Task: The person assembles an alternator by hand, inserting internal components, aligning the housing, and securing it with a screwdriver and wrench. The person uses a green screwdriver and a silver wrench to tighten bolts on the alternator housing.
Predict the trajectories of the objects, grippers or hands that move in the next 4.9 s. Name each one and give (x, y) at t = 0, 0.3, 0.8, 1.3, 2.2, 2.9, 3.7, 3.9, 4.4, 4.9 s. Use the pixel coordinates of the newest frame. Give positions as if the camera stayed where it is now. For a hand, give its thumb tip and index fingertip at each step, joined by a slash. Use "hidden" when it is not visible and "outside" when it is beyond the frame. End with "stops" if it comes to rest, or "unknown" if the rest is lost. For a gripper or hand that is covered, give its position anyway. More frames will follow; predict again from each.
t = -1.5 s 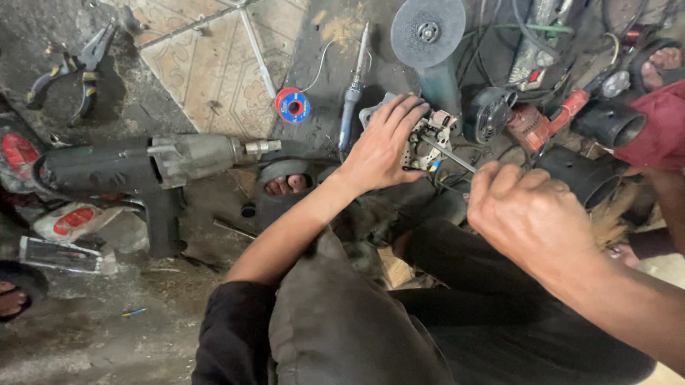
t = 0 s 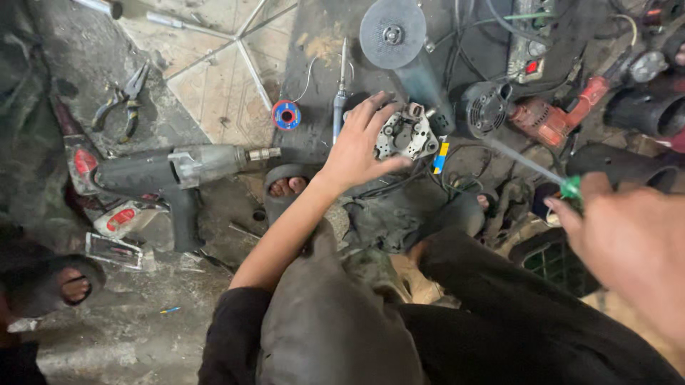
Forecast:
green-handled screwdriver: (551, 176) (493, 176) (461, 183) (475, 183) stops
black alternator end cover: (482, 109) (482, 109) (482, 109) (496, 112) (417, 133) (411, 130) (407, 130) (406, 128) (420, 137) (337, 130)
left hand: (407, 162)/(394, 104) (395, 143)/(396, 112) (345, 149)/(336, 130) (350, 152)/(352, 136) (394, 174)/(415, 96) (388, 168)/(406, 92) (382, 170)/(404, 98) (381, 170)/(403, 99) (387, 177)/(417, 104) (359, 176)/(313, 115)
right hand: (555, 205)/(597, 205) (516, 211)/(528, 180) (480, 194)/(496, 179) (468, 146)/(522, 99) (401, 166)/(441, 102) (402, 168)/(441, 111) (405, 167)/(434, 117) (404, 169)/(433, 118) (434, 175)/(464, 132) (454, 217)/(466, 203)

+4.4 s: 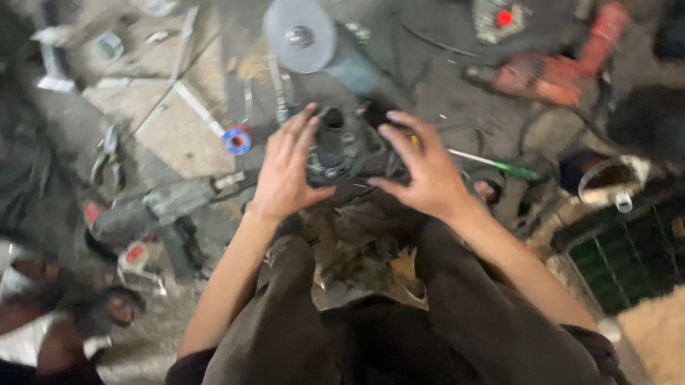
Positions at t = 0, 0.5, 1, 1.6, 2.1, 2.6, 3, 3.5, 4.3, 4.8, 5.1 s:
black alternator end cover: (342, 148) (226, 167) (98, 254) (243, 200) (261, 195) (271, 181) (310, 158) (314, 149) (321, 150) (311, 141) (323, 142)
small black terminal bushing: hidden hidden hidden hidden (361, 163) (410, 156) (352, 100) (358, 105) stops
left hand: (330, 193)/(315, 117) (271, 205)/(171, 170) (168, 277)/(47, 279) (272, 237)/(182, 194) (289, 234)/(211, 187) (292, 219)/(219, 166) (317, 204)/(270, 135) (323, 194)/(278, 127) (322, 200)/(296, 123) (318, 189)/(280, 110) (326, 189)/(301, 109)
right hand: (380, 181)/(394, 129) (460, 214)/(475, 195) (403, 210)/(397, 189) (363, 156)/(376, 146) (350, 163)/(368, 149) (385, 148)/(404, 139) (363, 104)/(361, 88) (365, 112)/(368, 98) (361, 117)/(359, 102) (361, 112)/(360, 103) (357, 112)/(356, 104)

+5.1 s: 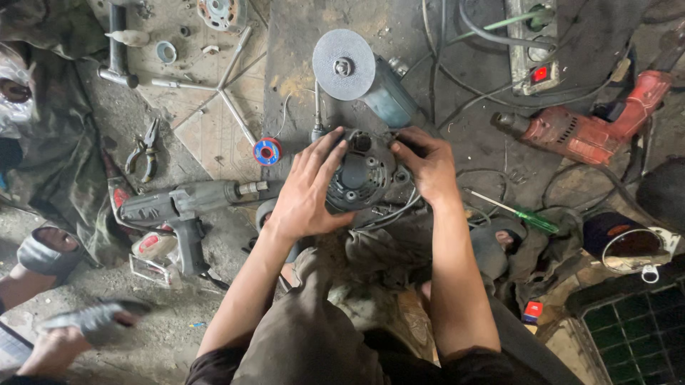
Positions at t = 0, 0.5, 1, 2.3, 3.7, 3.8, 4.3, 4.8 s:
left hand: (352, 215)/(344, 140) (345, 212)/(350, 138) (353, 209)/(347, 134) (370, 205)/(343, 136) (361, 212)/(333, 140) (361, 211)/(331, 141) (369, 206)/(332, 137) (379, 202)/(358, 128)

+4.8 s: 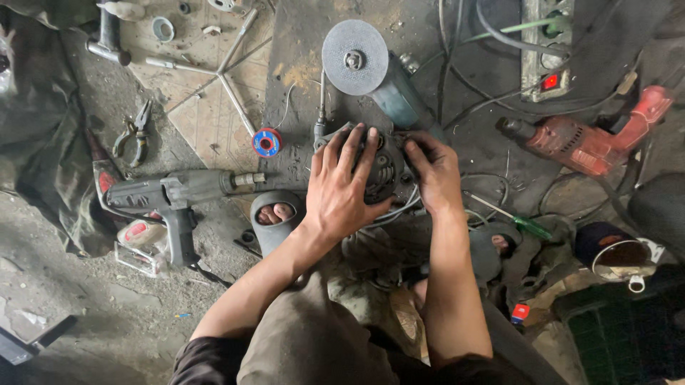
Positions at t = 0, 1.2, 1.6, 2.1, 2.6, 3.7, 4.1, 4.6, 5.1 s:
silver alternator body: (385, 174) (385, 174) (385, 174) (385, 174) (385, 174) (377, 173) (373, 175) (376, 174) (372, 170)
small black terminal bushing: (401, 140) (408, 141) (415, 137) hidden hidden hidden hidden hidden hidden
left hand: (386, 204)/(373, 128) (406, 191)/(368, 117) (392, 207)/(367, 125) (364, 197)/(346, 132) (362, 196)/(348, 137) (351, 188)/(348, 141) (349, 183)/(348, 139) (349, 180)/(344, 143) (340, 180)/(334, 144)
right hand: (408, 144)/(401, 139) (418, 143)/(408, 133) (433, 139)/(422, 132) (329, 212)/(312, 146) (319, 194)/(330, 109) (420, 143)/(411, 138) (416, 145)/(409, 139) (418, 152)/(410, 149) (410, 197)/(411, 192)

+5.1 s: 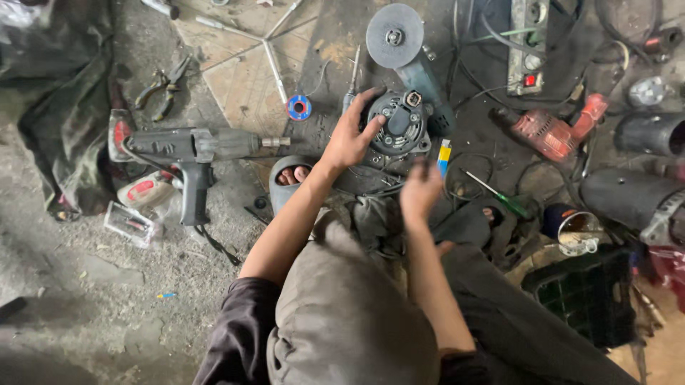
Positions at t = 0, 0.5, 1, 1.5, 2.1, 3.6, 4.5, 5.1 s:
left hand: (383, 120)/(380, 90) (371, 127)/(361, 104) (380, 177)/(390, 163) (381, 177)/(383, 171) (380, 176)/(390, 167) (380, 166)/(385, 160) (390, 111)/(388, 101) (386, 111)/(387, 96)
right hand: (421, 158)/(419, 157) (398, 160)/(406, 160) (423, 166)/(428, 168) (408, 119)/(412, 116) (404, 116)/(412, 113) (415, 122)/(418, 115) (419, 114)/(425, 103) (416, 116)/(420, 102)

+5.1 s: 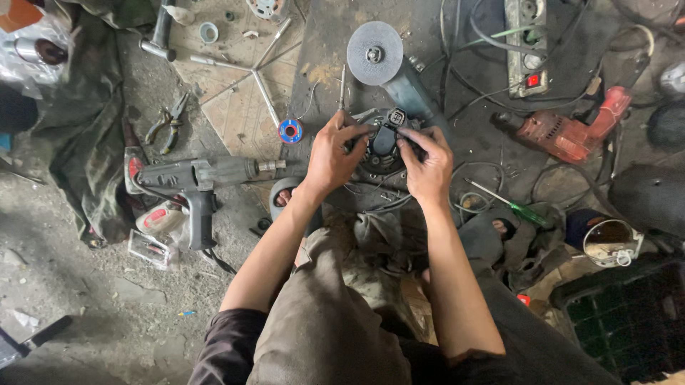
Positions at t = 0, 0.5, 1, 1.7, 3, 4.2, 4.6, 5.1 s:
left hand: (369, 141)/(368, 126) (370, 142)/(364, 123) (364, 139)/(368, 127) (361, 141)/(362, 129) (350, 145)/(348, 123) (356, 150)/(350, 121) stops
right hand: (401, 142)/(404, 129) (398, 144)/(404, 129) (408, 142)/(413, 137) (397, 177)/(406, 176) (368, 165)/(373, 158) (369, 168)/(380, 167) (366, 173)/(376, 152) (366, 175)/(377, 157)

